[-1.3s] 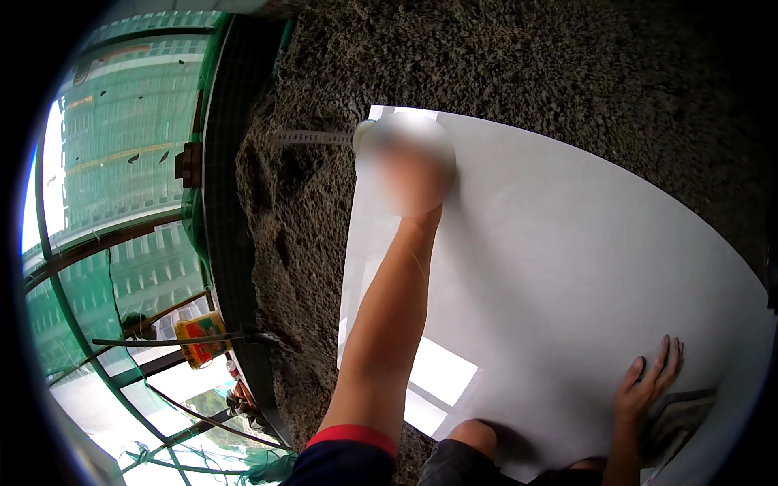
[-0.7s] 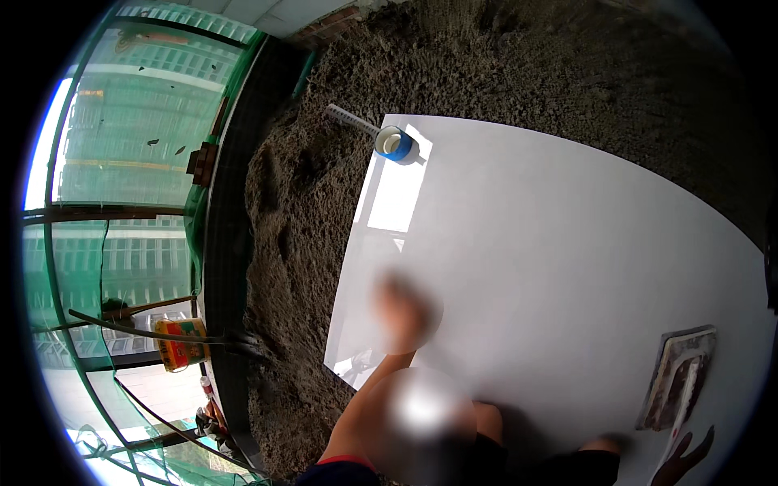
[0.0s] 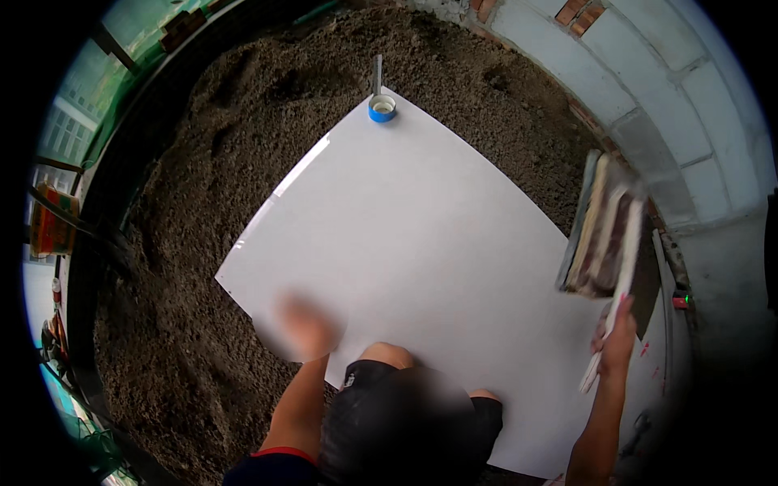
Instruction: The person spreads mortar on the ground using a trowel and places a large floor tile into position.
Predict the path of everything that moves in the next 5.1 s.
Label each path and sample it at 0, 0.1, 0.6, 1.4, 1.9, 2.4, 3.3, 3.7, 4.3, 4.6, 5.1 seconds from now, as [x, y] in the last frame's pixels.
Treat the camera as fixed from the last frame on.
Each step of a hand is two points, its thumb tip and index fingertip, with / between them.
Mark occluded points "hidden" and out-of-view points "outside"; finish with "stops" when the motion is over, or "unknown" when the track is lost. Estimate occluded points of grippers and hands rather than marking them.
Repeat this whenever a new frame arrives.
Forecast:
rectangular tile beater with white handle: [603, 233] [666, 162] [509, 271] [345, 66] [365, 208] [334, 264] [539, 200] [521, 327] [604, 226] [491, 310] [582, 281]
left hand: [314, 308]/[293, 295] [312, 312]/[290, 297] [325, 312]/[300, 295] [331, 313]/[305, 296] [346, 314]/[324, 295] [386, 344]/[390, 321] [368, 342]/[368, 314] [375, 336]/[371, 306] [415, 310]/[393, 277] [408, 356]/[384, 335] [395, 342]/[378, 323]
right hand: [632, 299]/[606, 318] [669, 267]/[638, 278] [542, 295]/[539, 325] [411, 124]/[416, 174] [402, 213]/[418, 249] [353, 264]/[381, 274] [582, 266]/[566, 294] [530, 358]/[525, 376] [623, 322]/[594, 342] [510, 342]/[506, 347] [563, 373]/[552, 377]

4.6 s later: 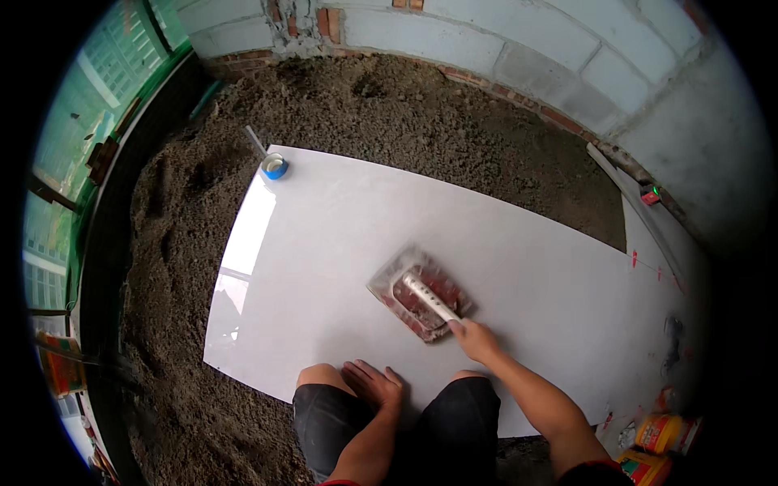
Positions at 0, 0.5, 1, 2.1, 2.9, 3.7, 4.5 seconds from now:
rectangular tile beater with white handle: [422, 295] [474, 230] [525, 361] [546, 346] [543, 360] stops
left hand: [383, 369]/[352, 360] [364, 362]/[340, 352] [377, 348]/[346, 328] [382, 361]/[373, 340] [523, 297]/[526, 281] [602, 288]/[611, 273] [583, 359]/[597, 341]
right hand: [452, 315]/[458, 321] [507, 322]/[504, 330] [515, 381]/[494, 401] [535, 362]/[522, 369] [582, 399]/[588, 408] [582, 399]/[587, 413] [584, 390]/[589, 406]

